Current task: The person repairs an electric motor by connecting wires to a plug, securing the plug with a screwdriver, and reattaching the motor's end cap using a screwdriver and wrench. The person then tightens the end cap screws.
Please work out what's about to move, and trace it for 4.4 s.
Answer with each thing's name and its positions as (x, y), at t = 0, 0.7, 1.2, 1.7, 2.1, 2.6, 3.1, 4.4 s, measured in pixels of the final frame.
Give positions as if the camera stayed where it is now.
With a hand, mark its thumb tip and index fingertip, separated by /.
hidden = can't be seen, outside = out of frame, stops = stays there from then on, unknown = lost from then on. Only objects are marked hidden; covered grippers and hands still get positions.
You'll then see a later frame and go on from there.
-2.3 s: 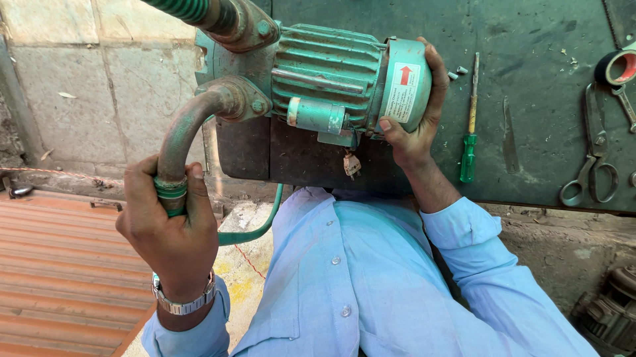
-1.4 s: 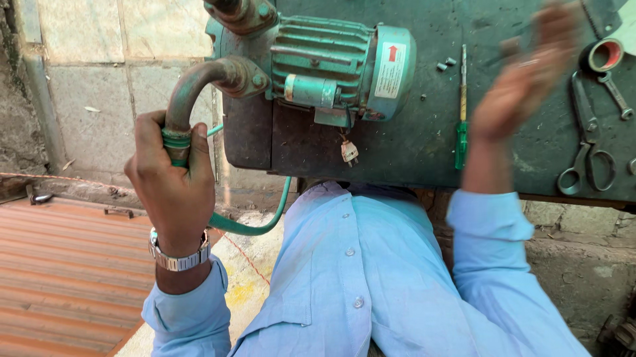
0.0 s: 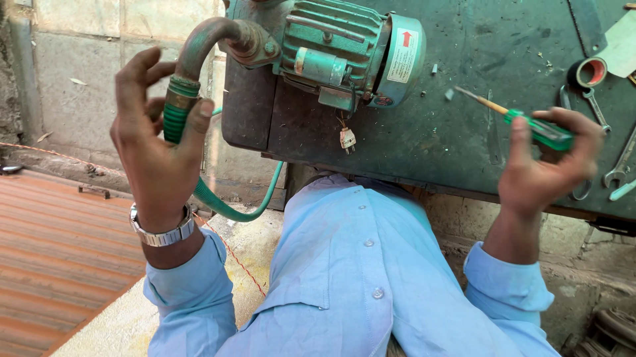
green-handled screwdriver: (517, 118) (491, 159) (335, 128) (328, 128) (327, 121) (328, 118) (337, 126) (336, 146)
green electric pump motor: (326, 48) (326, 48) (326, 48) (310, 47) (317, 51) (316, 21) (315, 24) outside
left hand: (206, 102)/(154, 60) (108, 174)/(85, 163) (258, 118)/(256, 110) (341, 89)/(350, 36) (342, 90)/(346, 37) (347, 84)/(344, 14) (347, 81)/(343, 13) (354, 58)/(344, 12)
right hand: (518, 128)/(549, 116) (518, 201)/(524, 178) (316, 201)/(323, 196) (306, 211)/(312, 192) (301, 194)/(305, 181) (275, 177)/(304, 185) (318, 212)/(311, 189) (298, 172)/(302, 192)

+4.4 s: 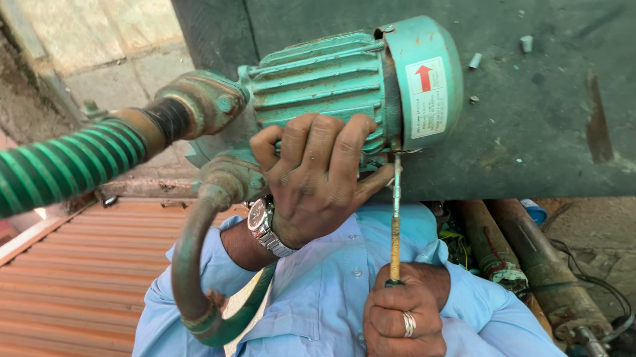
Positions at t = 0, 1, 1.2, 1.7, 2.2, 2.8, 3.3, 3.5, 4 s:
green-handled screwdriver: (395, 258) (421, 253) (419, 257) (431, 268) (443, 296) outside (483, 314) (467, 337) outside
green electric pump motor: (318, 104) (327, 129) (325, 129) (326, 132) (329, 138) (306, 164) (319, 169) (321, 170) (278, 175)
left hand: (392, 163)/(363, 118) (405, 182)/(371, 129) (393, 177)/(370, 127) (406, 172)/(369, 132) (400, 179)/(367, 138) (400, 184)/(365, 159) (403, 189)/(372, 162) (405, 192)/(387, 163) (186, 248)/(184, 249)
right hand: (361, 314)/(370, 317) outside/(420, 323) (422, 352)/(419, 325) (438, 338)/(428, 325) outside/(439, 322) outside (491, 337)/(521, 320) (465, 348)/outside outside

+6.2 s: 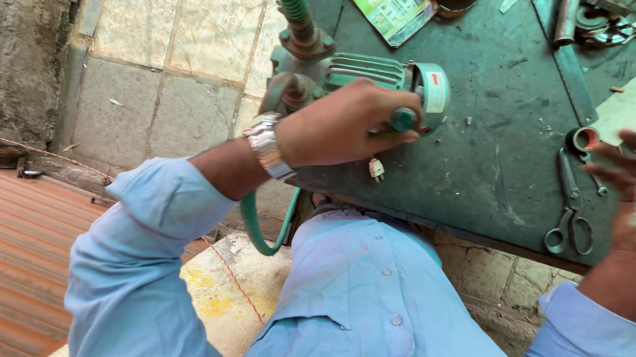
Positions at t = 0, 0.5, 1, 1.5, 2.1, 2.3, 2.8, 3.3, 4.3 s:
green-handled screwdriver: (400, 120) (422, 139) (420, 129) (413, 126) (413, 119) (415, 119) (422, 127) (420, 125) (420, 111)
large open-ended steel wrench: hidden (571, 150) (602, 193) (540, 156) (537, 165) (539, 164) (528, 174) (538, 171) (624, 174)
left hand: (411, 145)/(410, 127) (433, 162)/(422, 142) (431, 153)/(419, 134) (431, 151)/(416, 133) (432, 145)/(413, 126) (433, 146)/(416, 127) (427, 149)/(420, 132) (425, 149)/(414, 136) (429, 138)/(416, 118)
right hand: (629, 160)/(621, 143) (549, 170)/(553, 142) (552, 208)/(553, 164) (542, 198)/(545, 153) (535, 202)/(543, 166) (531, 199)/(541, 163) (508, 205)/(525, 172) (540, 176)/(552, 145) (593, 195)/(594, 161)

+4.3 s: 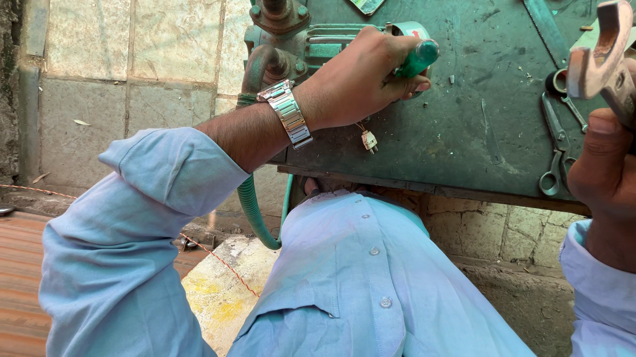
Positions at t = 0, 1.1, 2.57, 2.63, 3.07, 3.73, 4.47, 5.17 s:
green-handled screwdriver: (416, 60) (414, 64) (412, 47) (413, 46) (413, 51) (416, 60) (422, 75) (409, 71)
large open-ended steel wrench: (620, 89) (588, 105) hidden hidden hidden (599, 70) (562, 92) (586, 71)
left hand: (428, 85)/(413, 68) (426, 85)/(417, 60) (430, 71)/(412, 57) (429, 70)/(412, 55) (427, 73)/(415, 53) (426, 82)/(423, 49) (426, 93)/(420, 71) (423, 91)/(407, 73)
right hand: (597, 110)/(593, 79) (564, 124)/(586, 86) (577, 101)/(589, 82) (581, 101)/(593, 81) (596, 103)/(599, 78) (595, 106)/(587, 85) (565, 102)/(569, 95) (588, 81)/(584, 62)

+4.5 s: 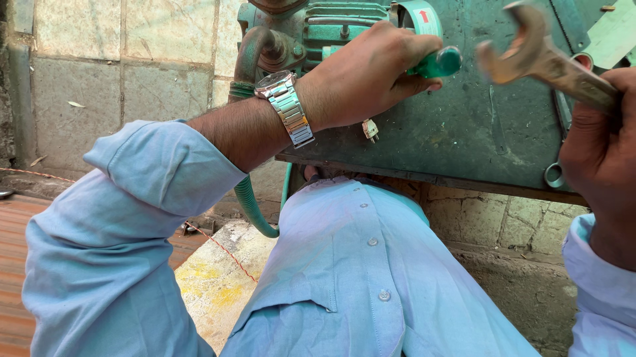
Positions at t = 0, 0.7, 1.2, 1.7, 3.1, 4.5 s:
green-handled screwdriver: (432, 64) (419, 61) (419, 36) (423, 40) (427, 50) (426, 39)
large open-ended steel wrench: (581, 84) (614, 64) outside (630, 51) (612, 70) hidden
left hand: (436, 85)/(430, 61) (434, 83)/(417, 63) (433, 62)/(418, 37) (435, 67)/(423, 40) (432, 76)/(429, 41) (436, 67)/(423, 42)
right hand: (584, 96)/(588, 87) (617, 77)/(614, 54) outside/(631, 52) (631, 92)/(610, 68) (596, 96)/(594, 69) (625, 87)/(616, 74)

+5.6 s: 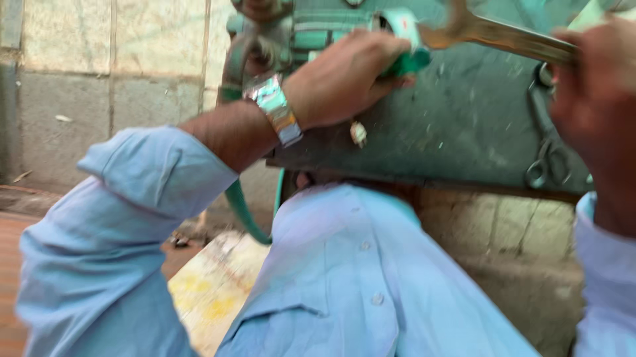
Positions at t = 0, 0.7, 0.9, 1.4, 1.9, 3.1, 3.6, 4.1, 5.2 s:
green-handled screwdriver: (407, 62) (404, 46) (404, 52) (403, 51) (402, 54) (397, 50) (399, 55) (396, 37) (398, 36)
large open-ended steel wrench: (527, 44) (579, 33) (559, 42) (544, 53) outside (601, 39) (548, 29) (631, 10) (583, 44)
left hand: (414, 81)/(405, 57) (415, 72)/(397, 52) (417, 76)/(396, 58) (416, 77)/(395, 62) (417, 80)/(400, 60) (410, 72)/(400, 60) (413, 79)/(399, 64) (411, 64)/(397, 56) (411, 60)/(399, 53)
right hand: (567, 66)/(576, 66) (581, 68)/(584, 75) (555, 58)/(572, 75) (537, 66)/(570, 88) (568, 48)/(611, 69) (586, 46)/(607, 74) (575, 37)/(605, 56) (605, 15)/(622, 38) (569, 42)/(600, 69)

